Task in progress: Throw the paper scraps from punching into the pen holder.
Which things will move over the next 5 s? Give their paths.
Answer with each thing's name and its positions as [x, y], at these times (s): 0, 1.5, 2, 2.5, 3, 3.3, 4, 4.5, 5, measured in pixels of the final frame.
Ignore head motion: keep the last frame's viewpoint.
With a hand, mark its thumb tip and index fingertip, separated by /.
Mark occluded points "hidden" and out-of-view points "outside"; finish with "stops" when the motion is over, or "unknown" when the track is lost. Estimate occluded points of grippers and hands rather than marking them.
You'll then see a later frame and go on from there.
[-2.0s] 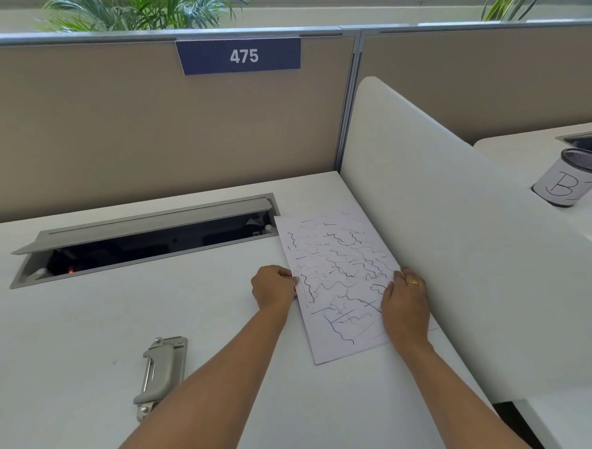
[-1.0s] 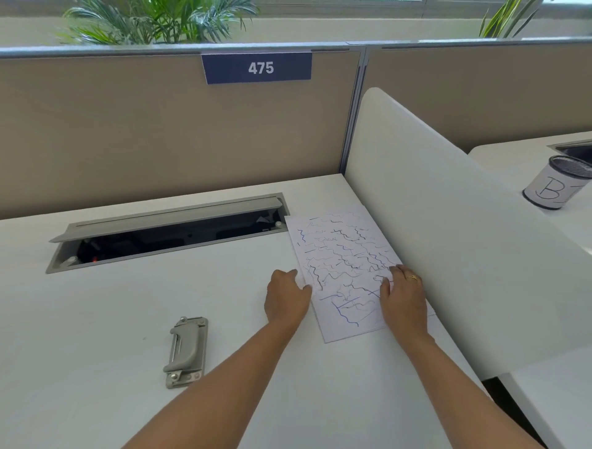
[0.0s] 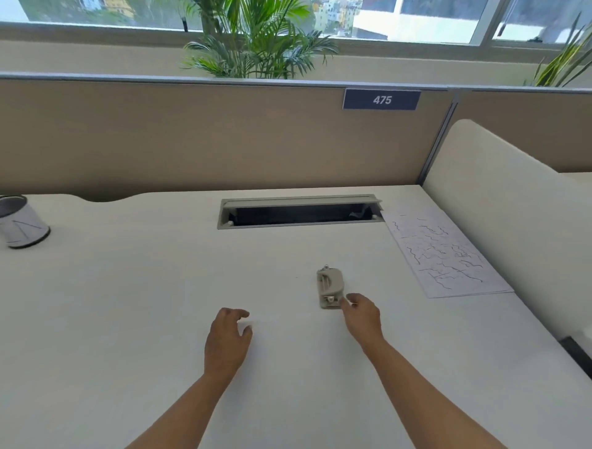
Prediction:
grey hole punch: [330, 287] [324, 276] [346, 276] [355, 282] [359, 280] stops
tiny paper scraps: hidden hidden [319, 303] [319, 303] [319, 303] [319, 303] [318, 305] [309, 285] [294, 281]
left hand: [246, 325]/[247, 312] [238, 302]/[219, 286] stops
right hand: [342, 296]/[348, 294] [324, 285]/[325, 294] [354, 280]/[348, 283] [362, 279]/[360, 286] [365, 274]/[372, 267] [317, 296]/[318, 292] [318, 303]/[318, 305] [311, 284]/[314, 280] [293, 280]/[296, 277]

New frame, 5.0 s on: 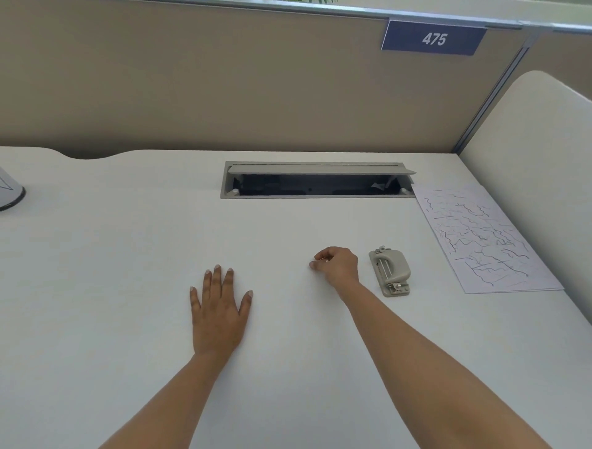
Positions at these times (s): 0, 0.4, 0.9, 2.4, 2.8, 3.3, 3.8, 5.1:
tiny paper scraps: [313, 266] [310, 264] [314, 260] [243, 303] [102, 301] outside outside outside
left hand: [250, 293]/[226, 269] [249, 293]/[226, 268] [248, 291]/[226, 270] [117, 327]/[104, 307] outside outside outside outside
right hand: [312, 264]/[315, 260] [314, 262]/[314, 264] [315, 259]/[317, 261] [248, 306]/[246, 300] [115, 303]/[108, 298] outside outside outside

